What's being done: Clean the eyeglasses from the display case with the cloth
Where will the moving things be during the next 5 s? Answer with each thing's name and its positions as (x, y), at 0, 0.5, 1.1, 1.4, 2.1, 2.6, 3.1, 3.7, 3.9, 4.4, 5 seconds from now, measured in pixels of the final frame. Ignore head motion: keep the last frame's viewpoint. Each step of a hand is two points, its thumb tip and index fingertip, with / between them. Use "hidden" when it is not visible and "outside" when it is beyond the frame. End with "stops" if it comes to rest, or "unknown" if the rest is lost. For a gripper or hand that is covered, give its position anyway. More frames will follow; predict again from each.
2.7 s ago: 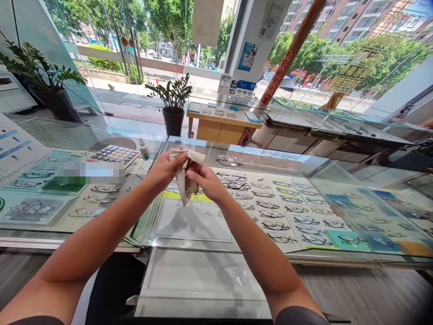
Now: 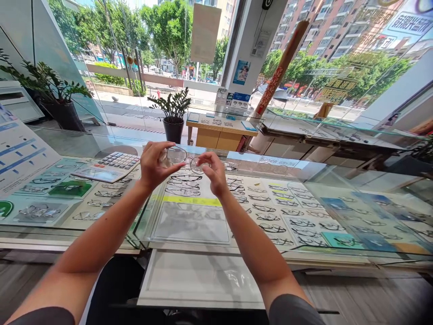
thin gold-rimmed eyeglasses: (187, 160) (193, 101) (213, 108) (209, 107) (212, 104) (211, 101) (210, 101) (211, 103) (211, 104) (212, 107) (209, 103)
beige cleaning cloth: (163, 159) (149, 101) (168, 115) (169, 118) (169, 115) (170, 115) (173, 118) stops
left hand: (187, 164)/(172, 147) (188, 112)/(162, 87) (200, 121)/(182, 99) (200, 122)/(185, 94) (201, 122)/(185, 88) (201, 118)/(183, 86) (202, 116)/(182, 85) (203, 121)/(180, 86) (203, 120)/(183, 85) (202, 119)/(183, 86) (198, 117)/(175, 82)
right hand: (200, 165)/(198, 159) (209, 128)/(227, 96) (224, 126)/(236, 101) (222, 123)/(233, 101) (222, 122)/(234, 101) (225, 119)/(240, 92) (224, 119)/(240, 89) (222, 120)/(236, 95) (222, 120)/(233, 96) (220, 121)/(231, 99) (223, 119)/(236, 91)

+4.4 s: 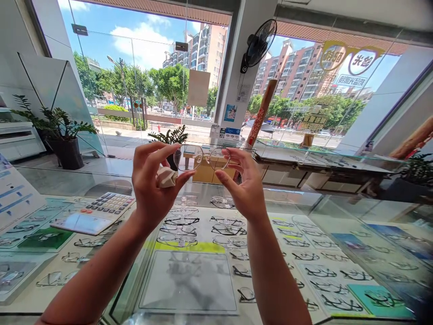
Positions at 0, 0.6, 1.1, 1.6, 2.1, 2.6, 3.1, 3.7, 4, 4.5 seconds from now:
thin gold-rimmed eyeglasses: (206, 160) (203, 156) (203, 155) (198, 157) (202, 159) (202, 162) (211, 172) (211, 183) (218, 168) (197, 156)
beige cleaning cloth: (166, 177) (165, 170) (166, 172) (166, 172) (167, 174) (168, 175) (180, 177) (181, 180) (173, 175) (177, 198)
left hand: (197, 173)/(178, 146) (193, 167)/(171, 139) (193, 167)/(170, 141) (192, 167)/(167, 142) (196, 173)/(169, 144) (195, 171)/(170, 142) (211, 185)/(197, 153) (212, 194)/(203, 155) (203, 171)/(191, 157) (208, 175)/(198, 173)
right hand: (214, 171)/(223, 151) (217, 170)/(226, 148) (216, 169)/(227, 149) (222, 167)/(224, 150) (236, 159)/(227, 153) (232, 158)/(227, 150) (215, 175)/(217, 172) (211, 182)/(212, 184) (215, 169)/(216, 172) (203, 173)/(195, 171)

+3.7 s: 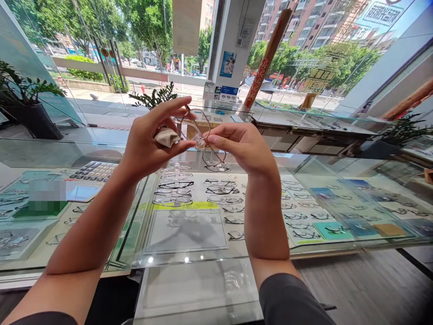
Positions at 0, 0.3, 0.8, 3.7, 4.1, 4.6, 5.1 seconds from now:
thin gold-rimmed eyeglasses: (204, 140) (211, 123) (184, 107) hidden hidden hidden hidden
black round-rimmed eyeglasses: hidden hidden hidden (219, 165) (179, 154) (181, 169) (178, 165)
beige cleaning cloth: (166, 138) (156, 132) (168, 160) hidden (165, 185) (167, 188) (166, 191)
left hand: (204, 152)/(192, 106) (193, 125)/(176, 108) (199, 131)/(187, 130) unknown
right hand: (203, 138)/(205, 143) (208, 123)/(209, 128) (194, 130)/(184, 128) (212, 151)/(232, 173) (190, 157)/(194, 163) (180, 172)/(186, 177) (197, 163)/(195, 166)

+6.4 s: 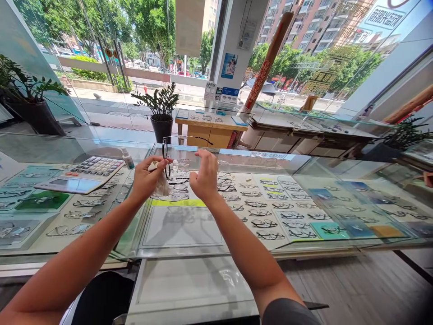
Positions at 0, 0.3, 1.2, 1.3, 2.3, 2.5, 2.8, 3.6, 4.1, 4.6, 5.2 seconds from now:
black round-rimmed eyeglasses: (170, 156) (166, 155) (193, 155) (193, 154) (189, 157) (189, 157) (187, 162) (173, 173) (183, 164) (183, 165) (176, 171)
beige cleaning cloth: (160, 182) (158, 182) (139, 179) (131, 181) (126, 187) stops
small spray bottle: (128, 159) (128, 159) hidden hidden (128, 157) (127, 152) (151, 169) (155, 174) (159, 175) (152, 172) (149, 164)
left hand: (169, 160)/(166, 164) (165, 157)/(162, 161) (141, 148)/(151, 156) (134, 150)/(143, 156) (135, 160)/(130, 156) (142, 152)/(137, 147) (147, 146)/(156, 169) (162, 157)/(165, 177) (169, 162)/(166, 182) (159, 153)/(162, 174) (156, 152)/(158, 167)
right hand: (198, 174)/(194, 156) (193, 177)/(189, 159) (177, 171)/(179, 164) (178, 170)/(179, 164) (177, 171)/(174, 166) (180, 169)/(177, 166) (182, 166)/(177, 169) (172, 173)/(169, 184) (183, 163)/(177, 170) (183, 163)/(177, 168) (175, 168)/(169, 176)

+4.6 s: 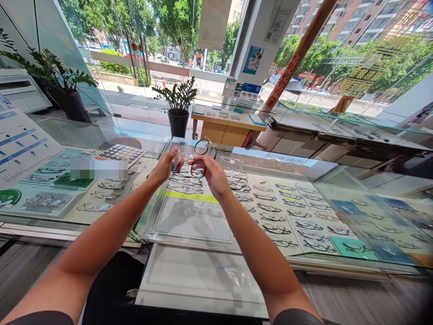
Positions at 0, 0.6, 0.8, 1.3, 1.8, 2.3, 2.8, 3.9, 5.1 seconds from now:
beige cleaning cloth: (149, 172) (149, 172) (149, 172) (149, 172) (149, 172) (153, 168) (168, 172) (197, 182) (198, 182)
small spray bottle: (176, 162) (172, 155) (154, 146) (146, 148) stops
left hand: (179, 145)/(180, 166) (175, 144)/(175, 158) (159, 147)/(157, 148) (151, 152)/(148, 147) (154, 147)/(156, 144) (159, 151)/(160, 153) (179, 148)/(180, 153) (200, 172)/(203, 171) (203, 175)/(201, 176)
right hand: (202, 156)/(194, 161) (194, 161)/(187, 168) (195, 160)/(188, 167) (195, 161)/(189, 167) (195, 161)/(189, 167) (196, 161)/(189, 168) (204, 156)/(197, 161) stops

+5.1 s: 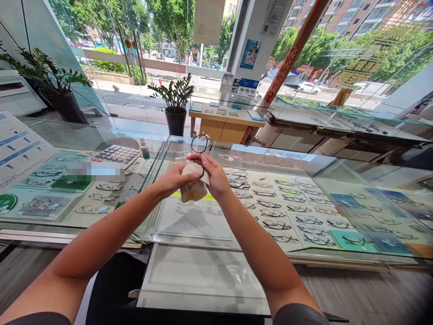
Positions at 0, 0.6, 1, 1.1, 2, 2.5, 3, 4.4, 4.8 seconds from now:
black round-rimmed eyeglasses: (199, 154) (197, 155) (197, 155) (197, 155) (195, 156) (194, 156) (193, 157) (191, 167) (192, 167)
beige cleaning cloth: (194, 182) (192, 182) (191, 182) (192, 182) (191, 183) (191, 183) (190, 183) (178, 176) (178, 177)
left hand: (201, 174)/(199, 175) (201, 174)/(199, 173) (202, 173)/(197, 174) (202, 173)/(197, 174) (200, 172)/(196, 173) (199, 170)/(196, 173) (198, 165)/(196, 171) (182, 147)/(186, 160) (186, 151)/(185, 161)
right hand: (201, 154)/(192, 158) (199, 155)/(190, 159) (199, 156)/(190, 159) (200, 156)/(190, 160) (198, 157)/(187, 162) (196, 158)/(184, 160) (196, 160)/(182, 165) (193, 164)/(188, 171) (193, 165)/(188, 172)

